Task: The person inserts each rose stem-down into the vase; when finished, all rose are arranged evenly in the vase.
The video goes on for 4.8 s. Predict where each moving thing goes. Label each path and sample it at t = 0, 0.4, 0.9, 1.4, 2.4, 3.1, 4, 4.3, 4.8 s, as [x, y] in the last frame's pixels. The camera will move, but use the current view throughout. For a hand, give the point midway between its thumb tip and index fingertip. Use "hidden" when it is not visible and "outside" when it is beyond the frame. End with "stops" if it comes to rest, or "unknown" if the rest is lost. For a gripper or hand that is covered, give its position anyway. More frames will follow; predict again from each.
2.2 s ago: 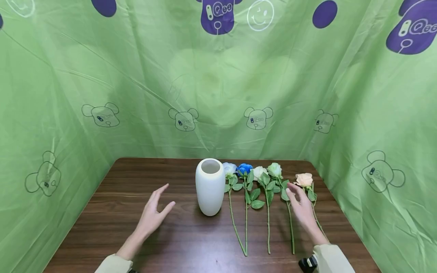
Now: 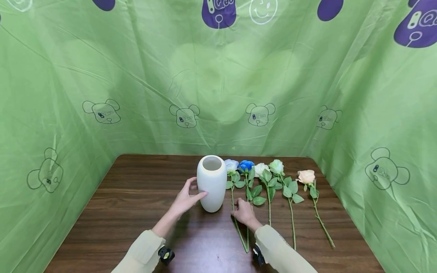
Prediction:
pale blue-white rose: [231, 165] [231, 163] [245, 149] [272, 126] [315, 92] [213, 85] [207, 129] [202, 131] [202, 131]
right hand: [233, 210] [239, 208] [246, 200] [255, 178] [258, 138] [216, 152] [216, 163] [232, 161] [247, 181]

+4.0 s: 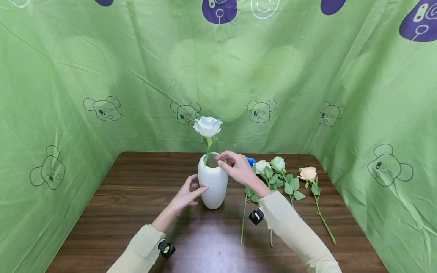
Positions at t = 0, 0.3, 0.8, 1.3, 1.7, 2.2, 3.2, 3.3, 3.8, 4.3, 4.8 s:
deep blue rose: [251, 162] [251, 162] [251, 162] [251, 162] [247, 163] [247, 162] [268, 128] [271, 123] [299, 98] [319, 84] [269, 72]
right hand: [217, 161] [233, 158] [248, 179] [251, 195] [244, 201] [245, 201] [253, 177] [254, 174] [261, 150] [265, 129] [236, 133]

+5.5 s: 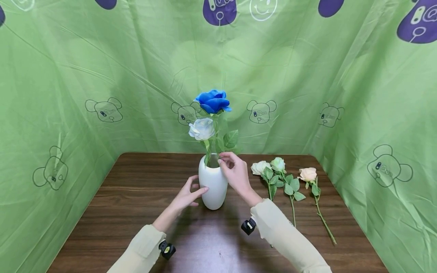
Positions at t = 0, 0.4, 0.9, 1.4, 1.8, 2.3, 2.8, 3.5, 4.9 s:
deep blue rose: [213, 102] [201, 118] [194, 149] stops
cream rose: [259, 168] [259, 168] [259, 168] [259, 168] [259, 168] [259, 168] [259, 168] [263, 169] [258, 127]
right hand: [218, 159] [222, 161] [211, 158] [218, 158] [246, 164] [269, 182] [274, 194] [272, 197] [262, 167]

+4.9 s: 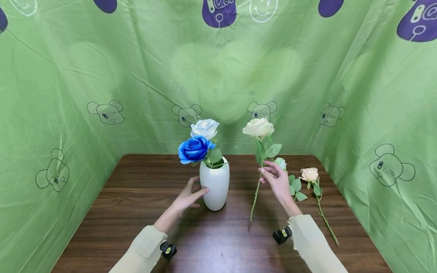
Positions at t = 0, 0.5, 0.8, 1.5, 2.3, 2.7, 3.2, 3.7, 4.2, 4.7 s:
cream rose: [258, 128] [285, 110] [312, 95] [280, 91] [213, 121] [210, 130] [208, 130] [213, 127] [216, 139] [219, 141]
right hand: [263, 167] [271, 150] [282, 132] [255, 132] [222, 157] [232, 154] [221, 143] [219, 145] [218, 156] [221, 157]

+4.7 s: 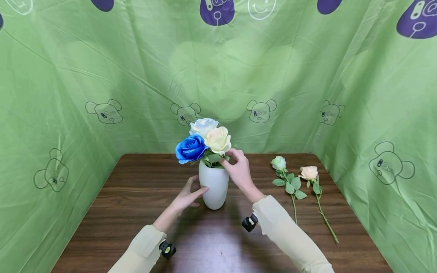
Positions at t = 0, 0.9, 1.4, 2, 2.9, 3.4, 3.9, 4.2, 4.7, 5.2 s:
light green rose: [279, 163] [279, 163] [279, 163] [284, 165] [280, 166] [276, 165] [273, 157] [273, 143] [273, 123] [295, 107]
right hand: [220, 156] [267, 174] [288, 186] [299, 193] [291, 199] [290, 199] [279, 191] [275, 182] [274, 171] [276, 152]

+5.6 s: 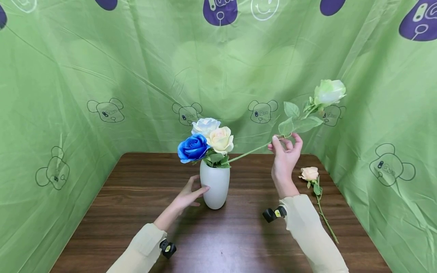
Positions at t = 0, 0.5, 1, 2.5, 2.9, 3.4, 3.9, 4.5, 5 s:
light green rose: [329, 93] [303, 71] [275, 62] [197, 142] [201, 147] [204, 125] [214, 118] [208, 137] [209, 146]
right hand: [282, 134] [260, 131] [248, 130] [221, 151] [214, 154] [214, 146] [221, 142] [217, 159] [217, 165]

